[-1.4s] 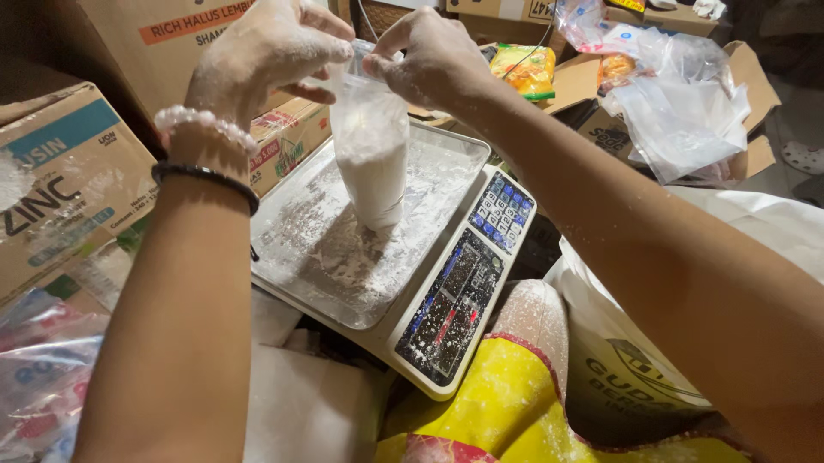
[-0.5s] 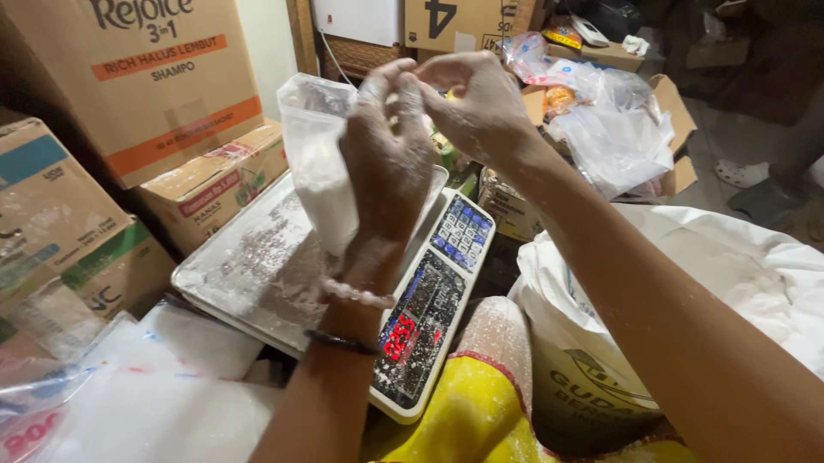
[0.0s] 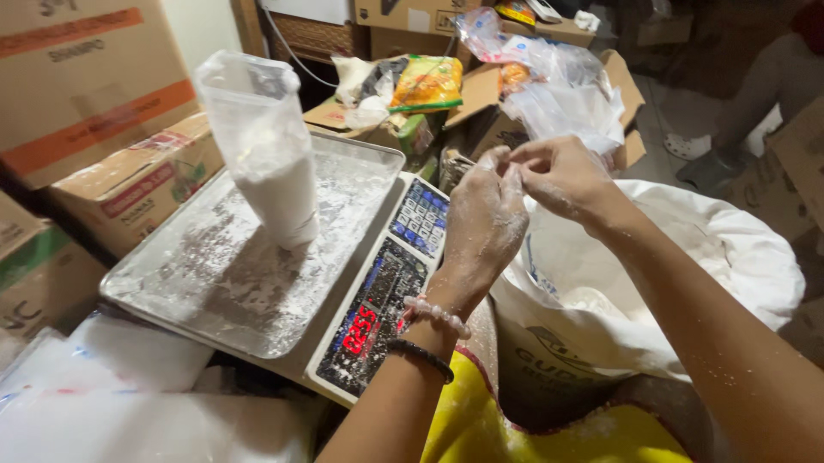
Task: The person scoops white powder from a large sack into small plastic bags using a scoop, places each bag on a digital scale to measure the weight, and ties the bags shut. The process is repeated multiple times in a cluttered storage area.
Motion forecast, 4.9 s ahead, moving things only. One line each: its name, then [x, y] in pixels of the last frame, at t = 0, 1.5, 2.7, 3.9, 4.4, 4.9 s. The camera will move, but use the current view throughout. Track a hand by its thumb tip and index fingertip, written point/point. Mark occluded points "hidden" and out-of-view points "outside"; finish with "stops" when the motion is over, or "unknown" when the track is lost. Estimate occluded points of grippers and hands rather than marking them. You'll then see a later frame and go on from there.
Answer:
blue plastic spoon: hidden [576, 293] [478, 123] [255, 130] [258, 83] [293, 62]
left hand: [510, 167]/[504, 151] [547, 271]/[555, 263] [392, 172]/[406, 161] [228, 191]/[233, 158] [214, 166]/[196, 120] [192, 168]/[191, 116]
right hand: [512, 174]/[508, 163] [605, 279]/[603, 282] [548, 112]/[561, 127] [246, 73]/[273, 66] [295, 45]/[322, 43] [358, 34]/[391, 44]

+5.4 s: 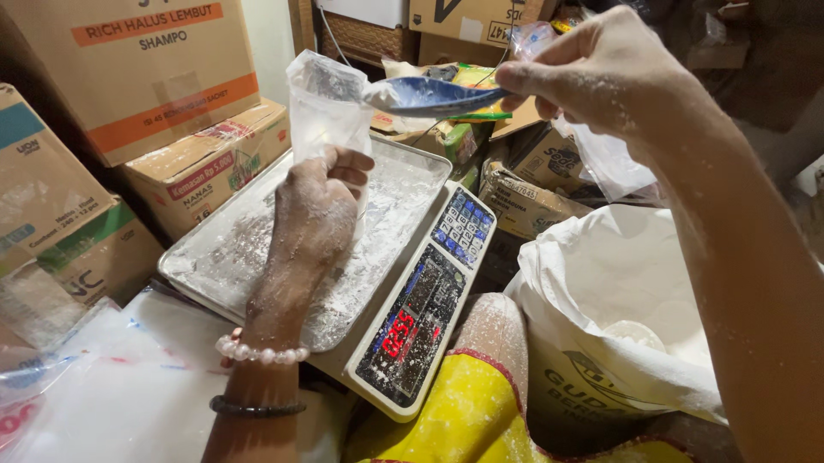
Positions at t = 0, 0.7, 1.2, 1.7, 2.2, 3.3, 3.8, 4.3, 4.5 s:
clear plastic bag of white powder: [330, 129] [330, 129] [330, 129] [330, 129] [330, 129] [330, 129] [330, 129] [322, 160] [324, 147]
blue plastic spoon: [431, 98] [480, 155] [568, 211] [665, 273] [618, 312] hidden hidden hidden hidden
left hand: [327, 195]/[363, 169] [382, 214]/[409, 169] [479, 240]/[506, 208] [578, 274]/[598, 247] [581, 266]/[608, 237] [364, 195]/[393, 171] [266, 102]/[277, 130] [281, 87]/[270, 82] [268, 74]/[252, 68]
right hand: [506, 77]/[515, 91] [553, 154]/[561, 162] [636, 221]/[634, 237] [724, 290]/[740, 304] [673, 257]/[673, 252] [416, 165]/[414, 167] [363, 69]/[370, 101] [344, 80]/[344, 78] [363, 50]/[356, 43]

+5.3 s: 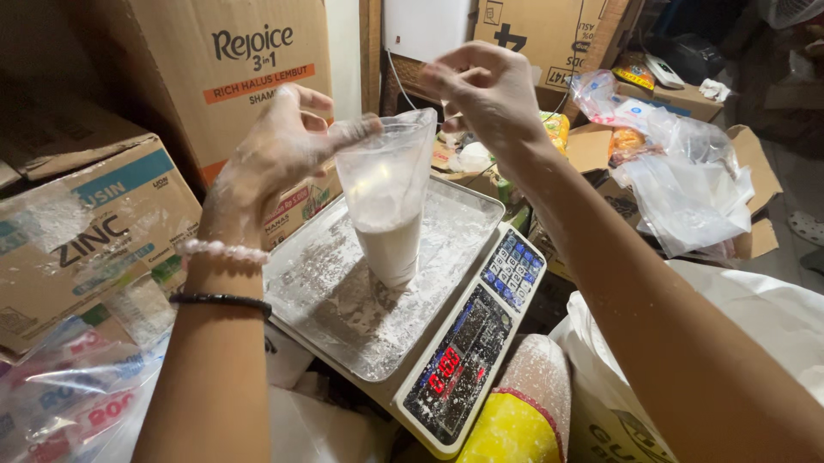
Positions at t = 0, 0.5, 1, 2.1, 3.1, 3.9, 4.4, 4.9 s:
clear plastic bag of white powder: [388, 203] [386, 234] [392, 247] [389, 261] [374, 189] [393, 271] [381, 262] [385, 248]
left hand: [361, 143]/[322, 117] [385, 157]/[381, 142] [390, 188]/[385, 196] [394, 178]/[375, 186] [375, 164]/[375, 196] [407, 193]/[397, 196] [404, 189]/[408, 202] [374, 196]/[379, 197]
right hand: [429, 87]/[432, 76] [372, 189]/[364, 199] [356, 191]/[356, 187] [367, 165]/[360, 180] [348, 196]/[339, 191] [403, 209]/[391, 174] [396, 188]/[395, 181] [392, 166]/[392, 175]

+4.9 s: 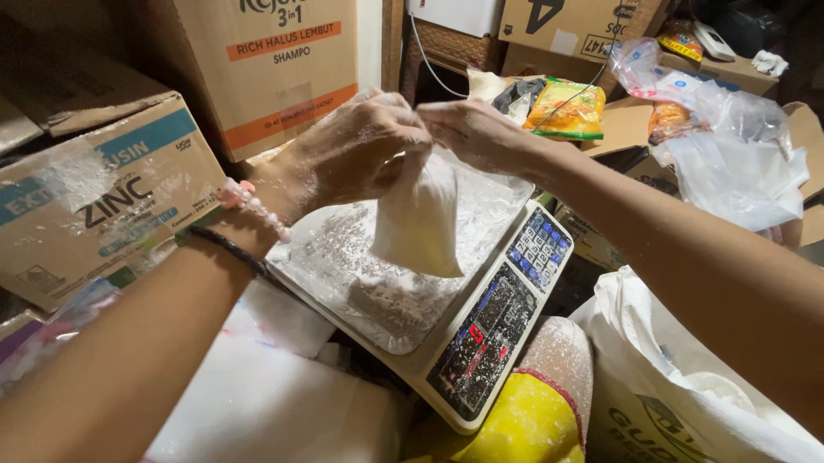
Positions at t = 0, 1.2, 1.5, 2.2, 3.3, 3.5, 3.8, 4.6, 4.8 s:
clear plastic bag of white powder: [418, 216] [412, 195] [397, 205] [393, 215] [406, 227] [400, 226] [407, 223] [424, 225] [413, 223]
left hand: [413, 159]/[418, 159] [408, 161]/[407, 171] [389, 175]/[384, 170] [382, 189]/[382, 184] [388, 162]/[395, 172] [396, 155]/[397, 165] [403, 166]/[402, 165] [408, 179]/[414, 174] [393, 168]/[409, 178]
right hand: [430, 130]/[429, 140] [410, 172]/[392, 194] [404, 161]/[411, 126] [391, 181]/[404, 138] [405, 175]/[400, 165] [404, 182]/[409, 177] [408, 167]/[413, 164] [415, 148]/[423, 156] [429, 156]/[422, 169]

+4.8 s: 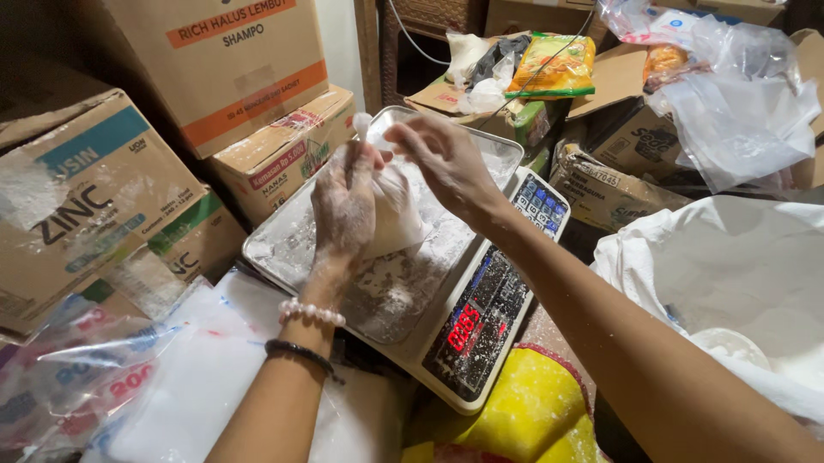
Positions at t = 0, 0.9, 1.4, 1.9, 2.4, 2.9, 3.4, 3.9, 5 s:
clear plastic bag of white powder: [391, 210] [479, 245] [661, 283] outside outside hidden hidden hidden hidden
left hand: [363, 153]/[383, 161] [472, 144]/[492, 157] [654, 197]/[679, 202] outside outside outside outside [615, 300]/[627, 302] [296, 394]/[300, 384]
right hand: [400, 135]/[396, 150] [552, 179]/[486, 200] [801, 249]/[653, 226] outside outside outside outside [705, 339]/[634, 298] [365, 442]/[359, 432]

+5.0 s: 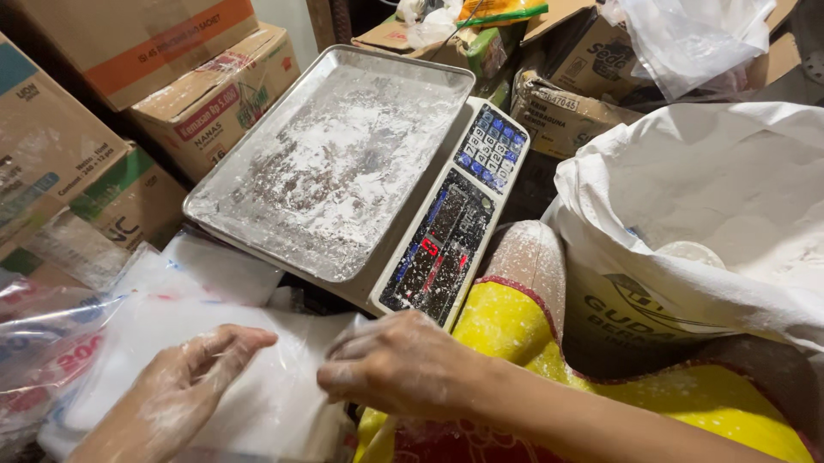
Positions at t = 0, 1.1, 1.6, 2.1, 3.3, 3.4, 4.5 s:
empty clear plastic bag: [286, 379] [201, 325] [311, 313] [469, 203] [563, 230] [570, 226] [605, 181]
left hand: [261, 359]/[266, 349] [126, 277]/[130, 295] [247, 217]/[245, 273] [471, 206]/[438, 217] [530, 174]/[537, 191] [527, 176]/[541, 195] [579, 207]/[593, 130]
right hand: [332, 393]/[326, 385] [182, 357]/[205, 343] [323, 280]/[316, 265] [462, 214]/[460, 191] [609, 201]/[583, 205] [618, 202]/[591, 204] [601, 234]/[607, 195]

